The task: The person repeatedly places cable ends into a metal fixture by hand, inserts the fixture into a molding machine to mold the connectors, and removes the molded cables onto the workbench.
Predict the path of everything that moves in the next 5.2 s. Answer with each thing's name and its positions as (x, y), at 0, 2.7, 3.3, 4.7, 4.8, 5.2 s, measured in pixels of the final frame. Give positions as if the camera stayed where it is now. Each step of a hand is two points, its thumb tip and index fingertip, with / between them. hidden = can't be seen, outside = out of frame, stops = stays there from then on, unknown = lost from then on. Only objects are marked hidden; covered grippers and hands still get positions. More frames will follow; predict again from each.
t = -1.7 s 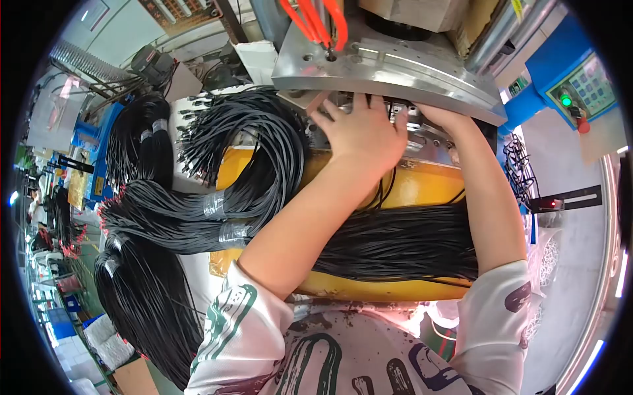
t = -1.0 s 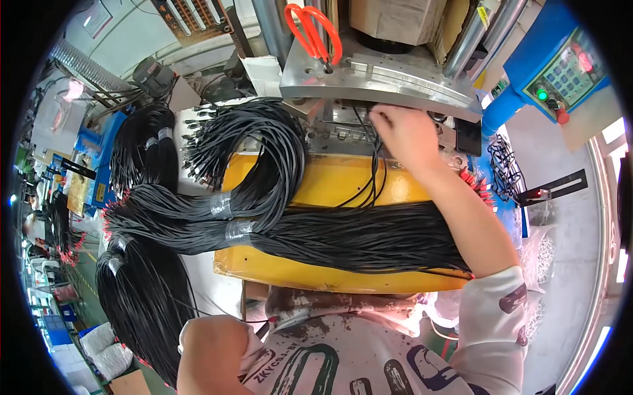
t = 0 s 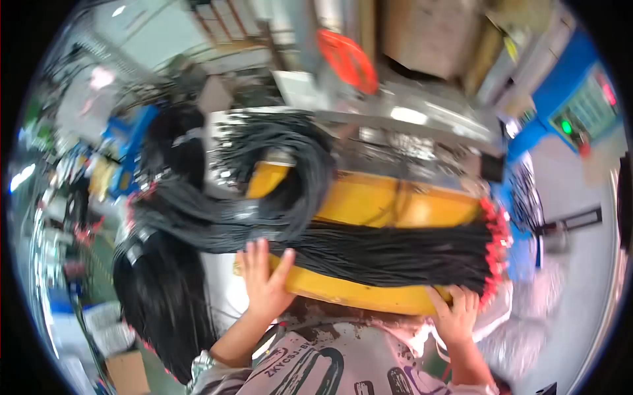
long metal fixture bar: (386, 158) hidden hidden (440, 174) (437, 175) (437, 180)
bunch of black cables with red plugs: hidden (399, 249) (398, 250) (407, 264) stops
left hand: (300, 280)/(293, 252) (387, 236)/(383, 230) (393, 253)/(392, 262) (422, 231)/(428, 225) (423, 229)/(429, 223) (420, 224)/(427, 227)
right hand: (438, 305)/(435, 291) (399, 290)/(416, 252) (456, 234)/(445, 227) (455, 198)/(442, 183) (449, 202)/(441, 186) (435, 216)/(442, 189)

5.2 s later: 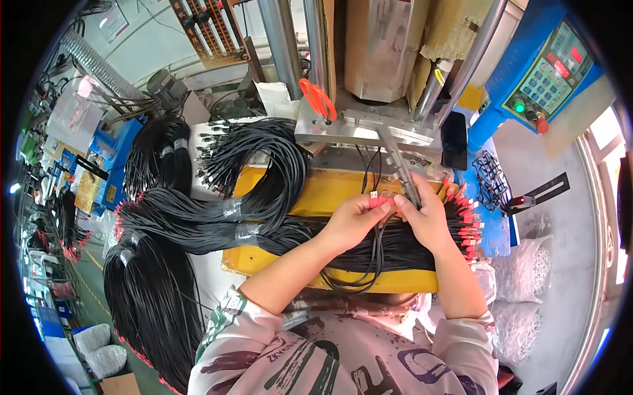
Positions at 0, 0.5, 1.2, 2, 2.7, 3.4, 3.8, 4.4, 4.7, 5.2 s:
long metal fixture bar: hidden hidden hidden hidden hidden hidden (373, 138) (360, 158) (338, 147) (338, 147)
long metal fixture bar: (399, 166) (388, 173) (391, 176) (381, 182) (391, 191) (415, 213) (415, 213) (415, 213) (411, 203) (402, 133)
bunch of black cables with red plugs: (371, 169) (371, 169) (371, 169) (371, 169) (371, 169) (369, 174) (363, 185) (281, 170) (311, 182) hidden
bunch of black cables with red plugs: (379, 242) (373, 242) (372, 243) (373, 245) (377, 246) (378, 247) (378, 247) (378, 247) (384, 262) (380, 193)
left hand: (387, 205)/(394, 208) (385, 203)/(392, 206) (380, 197)/(384, 199) (379, 195)/(381, 209) (365, 178)/(372, 193) (375, 142)/(379, 143) (367, 189)/(377, 189) (273, 162)/(271, 179) (400, 249)/(391, 241) (396, 143)/(387, 150)
right hand: (400, 197)/(404, 174) (397, 201)/(398, 176) (393, 206)/(398, 181) (390, 208)/(393, 185) (402, 217)/(401, 203) (410, 114)/(412, 113) (400, 137)/(401, 140) (416, 157)/(418, 150) (435, 227)/(439, 219) (400, 113)/(402, 105)

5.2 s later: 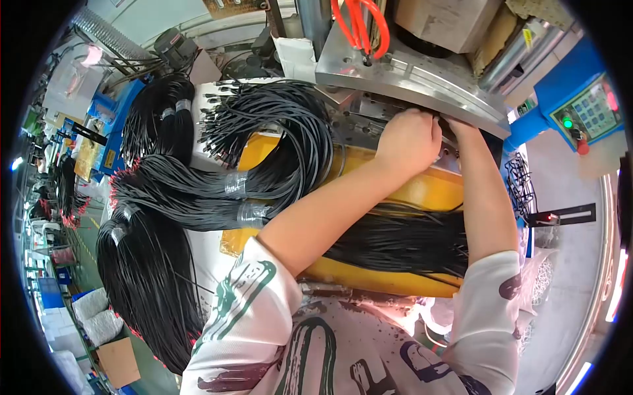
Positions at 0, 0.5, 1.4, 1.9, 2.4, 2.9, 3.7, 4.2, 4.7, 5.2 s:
bunch of black cables with red plugs: (405, 180) (402, 180) (409, 166) stops
bunch of black cables with red plugs: hidden hidden hidden hidden hidden hidden (414, 203) (409, 191) (421, 195) (409, 186)
left hand: (437, 130)/(425, 136) (416, 118)/(391, 89) (291, 262)/(286, 233) (289, 260)/(281, 227) (344, 295)/(362, 255) (375, 236)/(351, 215) (364, 210)/(366, 202) (357, 199)/(358, 201) (362, 204)/(360, 195) (365, 203)/(362, 194)
right hand: (436, 93)/(439, 85) (428, 101)/(435, 94) (425, 295)/(425, 276) (435, 286)/(432, 273) (429, 295)/(433, 286) (450, 269)/(448, 281) (486, 219)/(487, 191) (452, 221)/(459, 199) (497, 219)/(500, 199) (423, 215)/(440, 206)

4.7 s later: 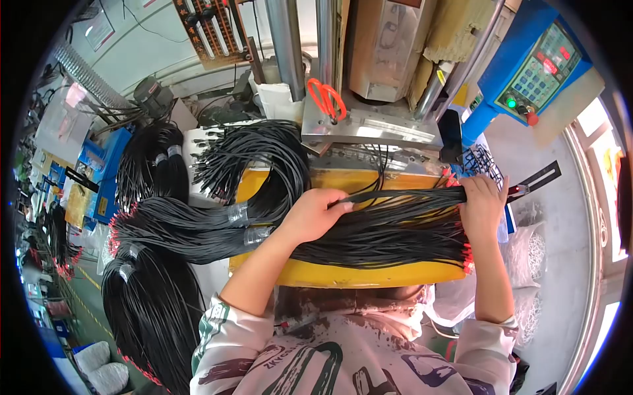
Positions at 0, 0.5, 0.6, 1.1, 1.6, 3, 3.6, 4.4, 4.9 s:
long metal fixture bar: (378, 161) (378, 161) (378, 161) (378, 161) (371, 159) (390, 164) (389, 171) (386, 175) (382, 182)
bunch of black cables with red plugs: (396, 196) (380, 189) (388, 194) (397, 257) (369, 239) (380, 238) (378, 238) (376, 235) (378, 241)
left hand: (349, 212)/(346, 206) (351, 209)/(347, 203) (363, 212)/(359, 204) (413, 242)/(415, 242) (384, 194)/(386, 199) (389, 193)/(394, 193) (382, 187)/(390, 201) (374, 190)/(372, 185) (374, 187)/(374, 186)
right hand: (466, 201)/(464, 183) (400, 211)/(414, 202) (412, 211)/(421, 207) (420, 202)/(414, 201) (392, 170)/(391, 161) (401, 190)/(403, 170) (397, 197)/(398, 180) (399, 199)/(399, 185) (399, 203)/(398, 192)

